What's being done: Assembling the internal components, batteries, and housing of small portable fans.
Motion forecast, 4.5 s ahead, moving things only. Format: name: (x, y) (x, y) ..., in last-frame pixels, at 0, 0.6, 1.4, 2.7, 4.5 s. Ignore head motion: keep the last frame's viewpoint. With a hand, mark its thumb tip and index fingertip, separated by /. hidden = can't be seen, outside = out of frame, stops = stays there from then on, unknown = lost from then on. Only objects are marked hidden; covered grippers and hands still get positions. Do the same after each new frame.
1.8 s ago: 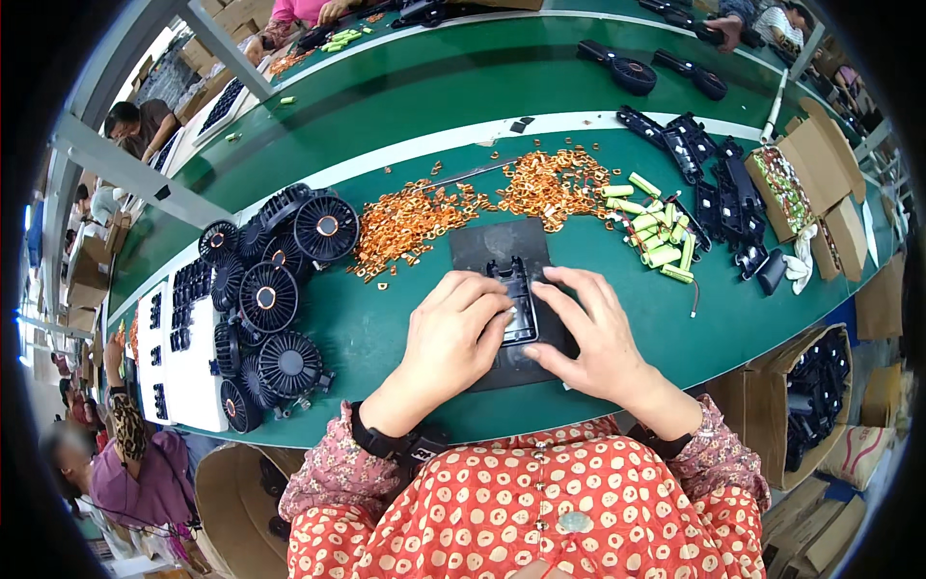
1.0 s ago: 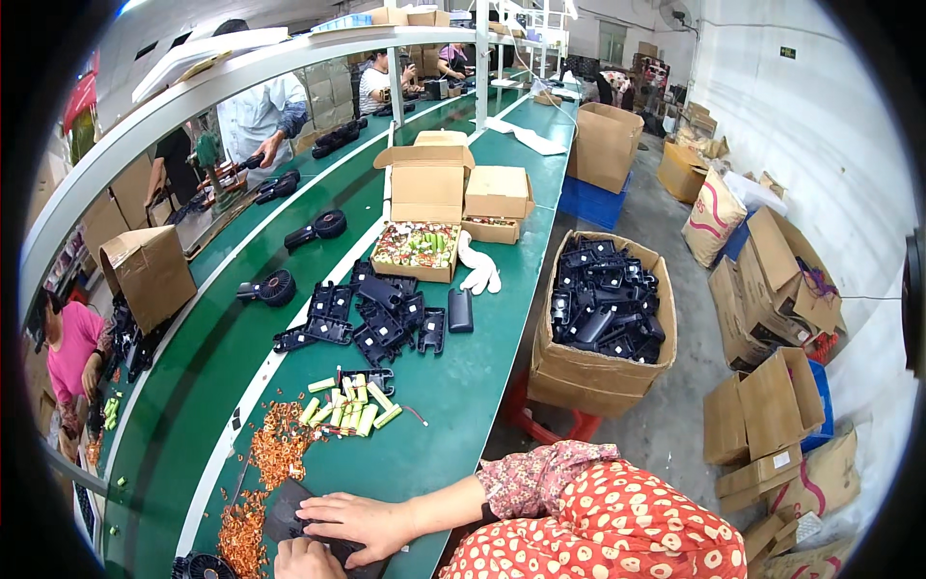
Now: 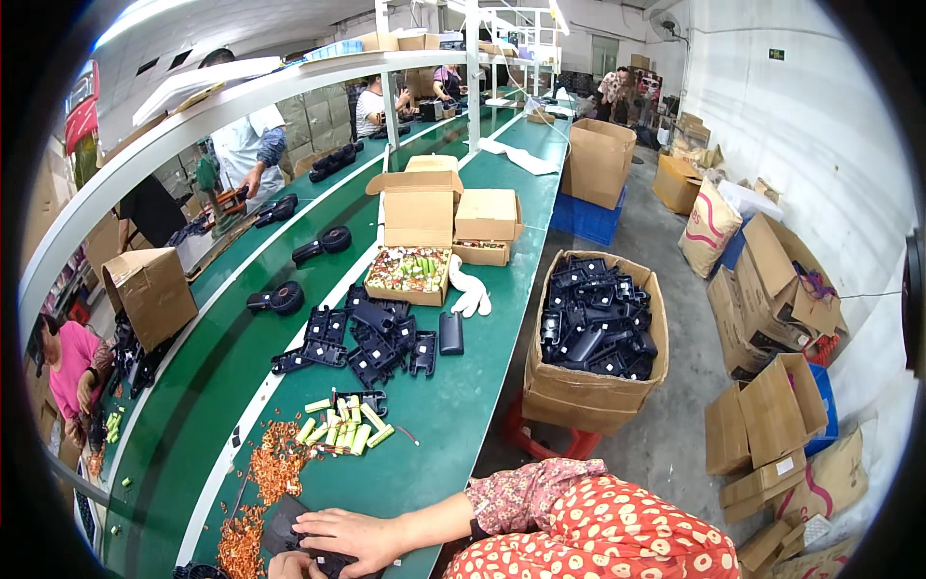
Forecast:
left hand: (321, 568)/(318, 567) outside outside outside outside
right hand: (355, 574)/(310, 541) (359, 574)/(312, 540) (359, 575)/(316, 541) (357, 575)/(313, 540) (375, 563)/(328, 533)

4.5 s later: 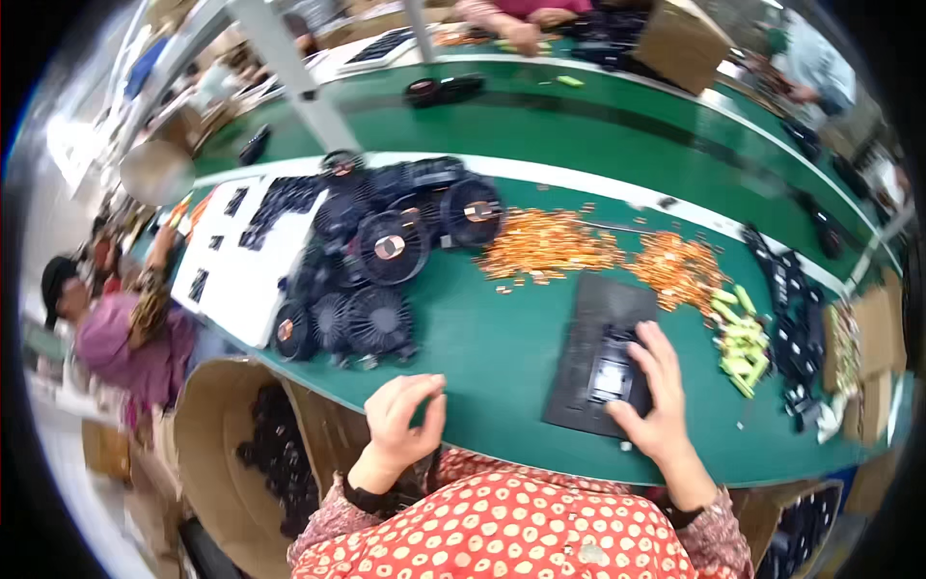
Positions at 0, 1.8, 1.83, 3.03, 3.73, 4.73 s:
round black fan head with copper ring: (378, 318) (623, 252) (631, 251) (534, 317) (644, 274) (628, 290)
left hand: (445, 390)/(446, 377) (555, 337)/(551, 287) (560, 354)/(567, 318) (581, 359)/(531, 259) (600, 365)/(604, 344) (605, 385)/(619, 353)
right hand: (615, 404)/(639, 345) (657, 265)/(630, 253) (667, 260)/(640, 251) (610, 330)/(597, 265) (678, 262)/(655, 232) (650, 277)/(643, 250)

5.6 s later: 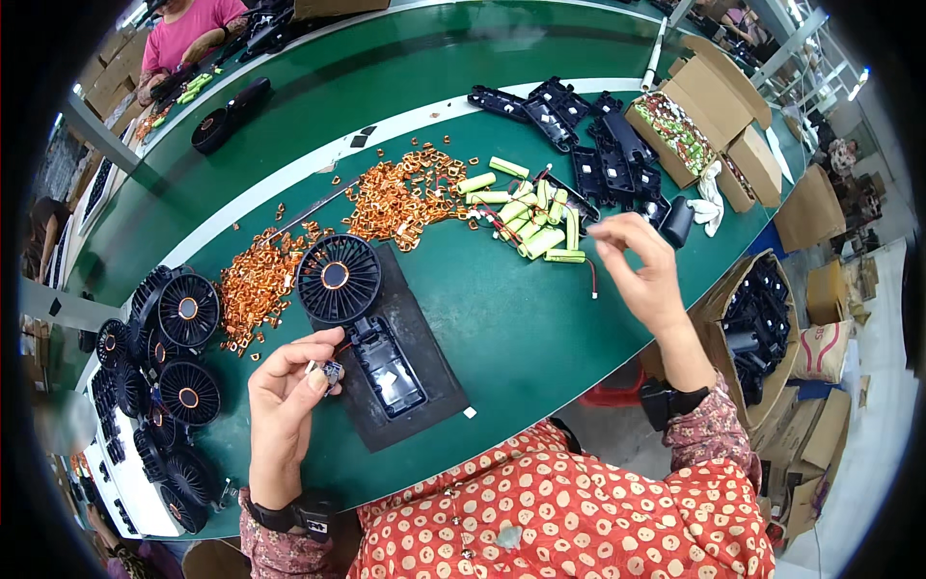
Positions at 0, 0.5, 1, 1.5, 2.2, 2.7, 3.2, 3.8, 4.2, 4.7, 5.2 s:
green cylindrical battery with wire: (564, 256) (564, 256) (499, 368) (463, 392) (454, 398) (457, 397) (462, 388) hidden hidden hidden hidden
small wired circuit board: (328, 372) (344, 359) (362, 360) (378, 352) (375, 353) (377, 353) (382, 351) (383, 352) (383, 341) (378, 336) (376, 338)
left hand: (330, 376)/(334, 350) (350, 378)/(343, 335) (371, 370)/(366, 337) (381, 362)/(371, 332) (370, 365)/(363, 336) (383, 373)/(375, 341) (392, 371)/(380, 336) (397, 357)/(373, 284) (385, 364)/(355, 310) (381, 380)/(376, 350) (388, 382)/(371, 360)
right hand: (604, 248)/(594, 234) (597, 276)/(602, 269) (435, 318)/(431, 338) (399, 333)/(407, 361) (392, 339)/(398, 363) (388, 344)/(401, 369) (389, 337)/(409, 365) (414, 345)/(405, 327) (421, 331)/(422, 322) (408, 328)/(410, 324) (406, 332)/(411, 328)

